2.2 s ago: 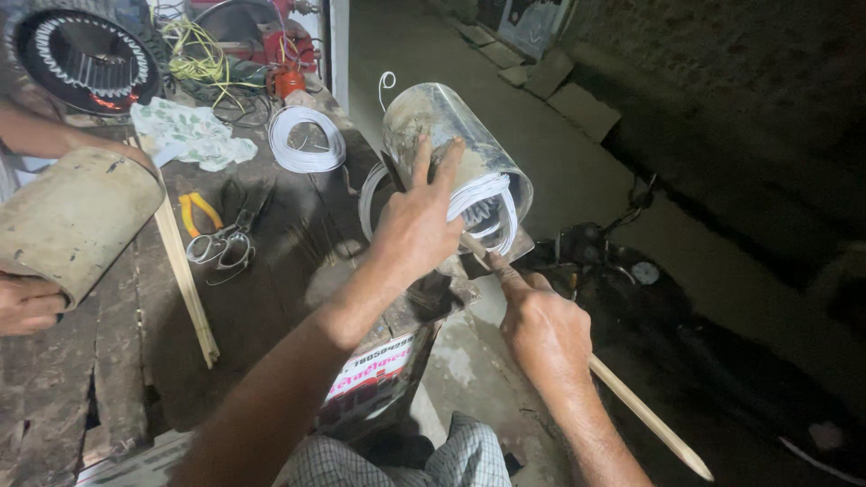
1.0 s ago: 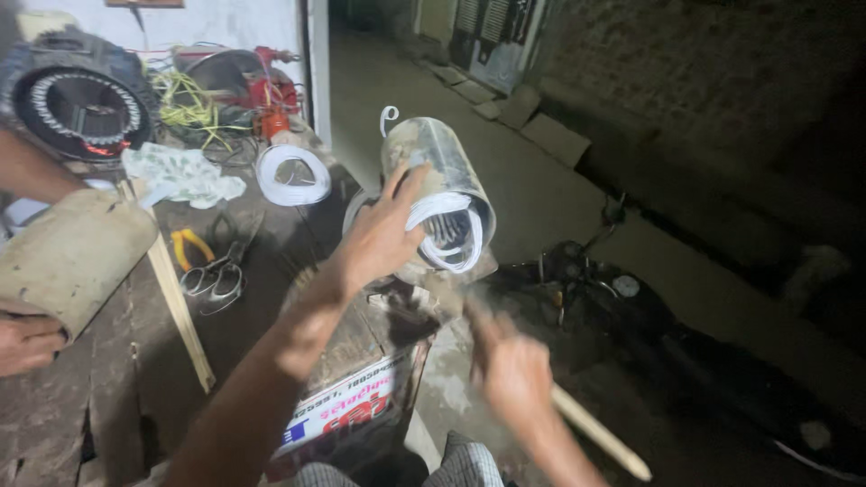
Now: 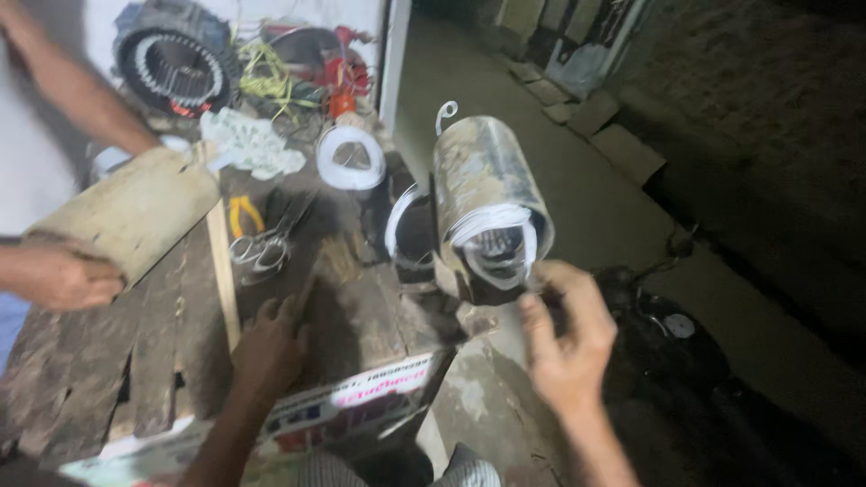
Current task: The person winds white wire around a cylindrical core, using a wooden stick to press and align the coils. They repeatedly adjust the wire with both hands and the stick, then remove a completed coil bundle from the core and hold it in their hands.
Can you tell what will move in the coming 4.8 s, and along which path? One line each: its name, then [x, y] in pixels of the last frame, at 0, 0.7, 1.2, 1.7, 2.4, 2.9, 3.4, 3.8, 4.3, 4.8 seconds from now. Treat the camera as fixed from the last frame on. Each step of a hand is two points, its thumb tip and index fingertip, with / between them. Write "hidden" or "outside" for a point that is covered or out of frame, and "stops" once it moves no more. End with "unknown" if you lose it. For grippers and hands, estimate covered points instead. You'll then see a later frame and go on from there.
left hand: [317, 323]/[299, 289] [470, 236]/[469, 174] [482, 211]/[509, 163] [470, 304]/[482, 264] [468, 294]/[471, 287] [480, 292]/[474, 276] [473, 292]/[466, 274] [474, 296]/[470, 274] [473, 290]/[465, 273] [466, 294]/[468, 277]
right hand: [518, 298]/[530, 269] [514, 221]/[482, 174] [516, 210]/[519, 167] [517, 291]/[520, 264] [517, 299]/[500, 282] [508, 295]/[516, 272] [507, 294]/[509, 269] [499, 299]/[505, 274] [502, 296]/[508, 278] [488, 297]/[505, 279]

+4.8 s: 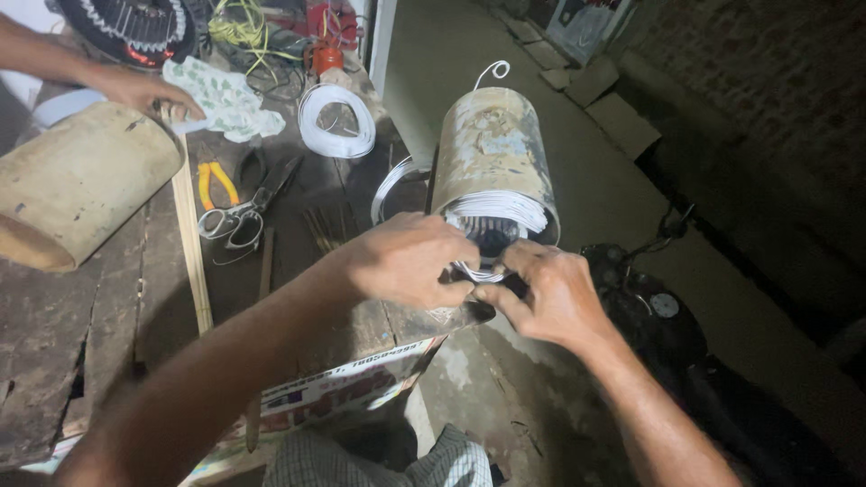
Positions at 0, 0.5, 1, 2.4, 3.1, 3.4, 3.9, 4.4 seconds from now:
left hand: [466, 289]/[468, 269] [461, 272]/[459, 270] [447, 275]/[470, 256] [501, 283]/[485, 263] [510, 273]/[476, 263] [507, 268]/[483, 256] [459, 218]/[443, 160] [435, 217]/[450, 145]
right hand: [489, 292]/[508, 273] [481, 278]/[501, 275] [485, 289]/[491, 283] [533, 241]/[549, 248] [530, 245]/[546, 260] [531, 242]/[545, 252] [438, 265]/[468, 252] [442, 253]/[464, 253]

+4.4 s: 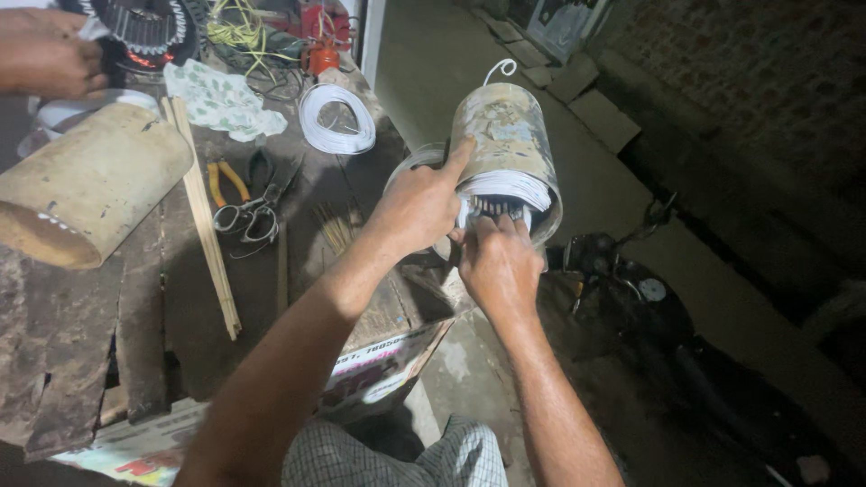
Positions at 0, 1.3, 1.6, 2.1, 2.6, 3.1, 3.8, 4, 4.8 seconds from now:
cylindrical metal stator with white wire coils: [503, 165] [500, 171] [500, 170] [500, 172] [502, 168] [523, 171] [513, 173] stops
left hand: [450, 202]/[463, 136] [443, 226]/[437, 219] [443, 223]/[437, 227] [450, 241]/[452, 230] [479, 240]/[475, 220] [445, 233]/[449, 211] [508, 288]/[521, 267] [523, 275]/[524, 263] [492, 302]/[491, 275]
right hand: [459, 235]/[478, 234] [595, 114]/[572, 116] [565, 108]/[543, 119] [568, 114]/[551, 135] [570, 113]/[555, 140] [577, 195]/[575, 194] [542, 282]/[544, 253] [542, 281]/[540, 253] [510, 283]/[525, 260]

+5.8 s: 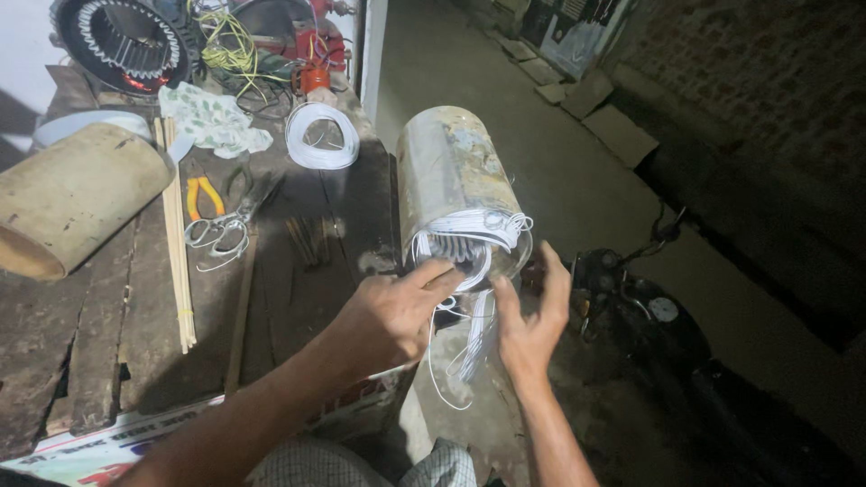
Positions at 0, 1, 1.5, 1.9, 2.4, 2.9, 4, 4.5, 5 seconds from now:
short piece of white wire: hidden hidden hidden hidden hidden hidden [425, 413] [332, 347] [265, 299]
left hand: [430, 313]/[453, 272] [436, 307]/[442, 279] [433, 299]/[439, 282] [451, 290]/[444, 287] [438, 286]/[438, 276] [438, 283]/[451, 263] [441, 435]/[444, 413] [275, 307]/[263, 299] [472, 388]/[474, 389]
right hand: [501, 280]/[541, 247] [452, 306]/[466, 283] [445, 307]/[459, 302] [456, 315]/[464, 300] [460, 305]/[476, 298] [467, 308]/[471, 301] [461, 431]/[473, 435] [485, 388]/[489, 388] [469, 328]/[467, 329]

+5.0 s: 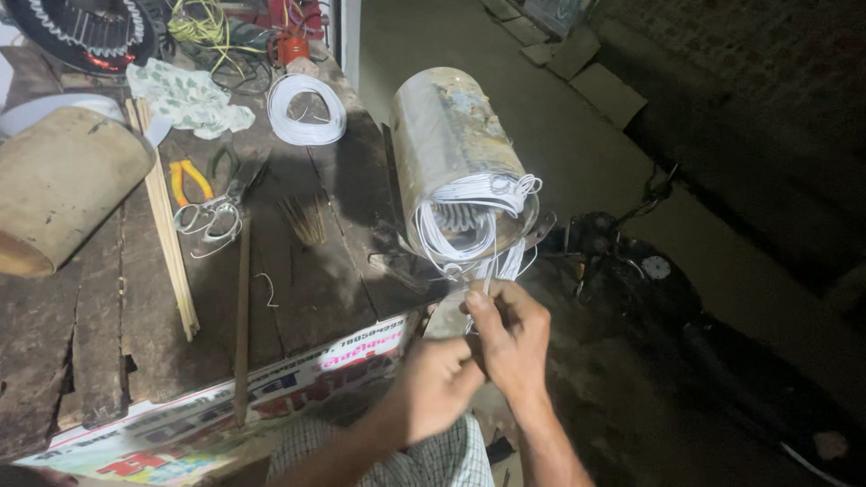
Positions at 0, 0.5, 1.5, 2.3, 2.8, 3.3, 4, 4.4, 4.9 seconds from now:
left hand: [483, 357]/[485, 359] [469, 288]/[453, 304] [442, 259]/[437, 263] [445, 253]/[442, 248] [447, 247]/[451, 235] [442, 252]/[457, 233] [437, 259]/[434, 247] [438, 255]/[442, 236] [437, 262]/[433, 247]
right hand: [477, 298]/[475, 300] [510, 297]/[498, 288] [467, 267]/[474, 242] [472, 270]/[474, 243] [462, 266]/[468, 233] [466, 263]/[475, 240] stops

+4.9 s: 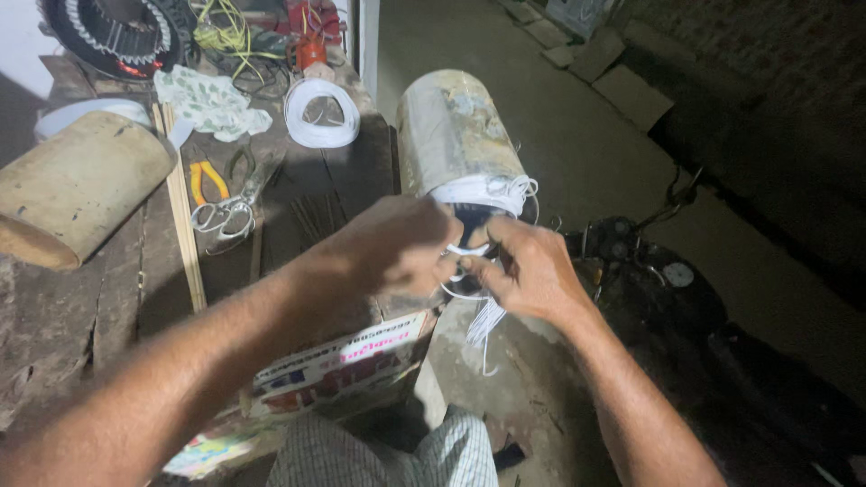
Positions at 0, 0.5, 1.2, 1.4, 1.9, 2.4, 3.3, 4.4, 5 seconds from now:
left hand: [442, 263]/[439, 249] [452, 256]/[459, 238] [437, 272]/[443, 257] [422, 288]/[428, 275] [416, 290]/[418, 277] [419, 280]/[426, 264] [458, 268]/[451, 232] [376, 178]/[372, 162] [403, 73]/[411, 101]
right hand: [466, 268]/[482, 247] [474, 258]/[484, 233] [468, 261]/[485, 245] [470, 273]/[474, 260] [583, 306]/[575, 332] [510, 232]/[506, 267] [532, 244]/[557, 233] [462, 259]/[468, 247] [439, 253]/[454, 248]

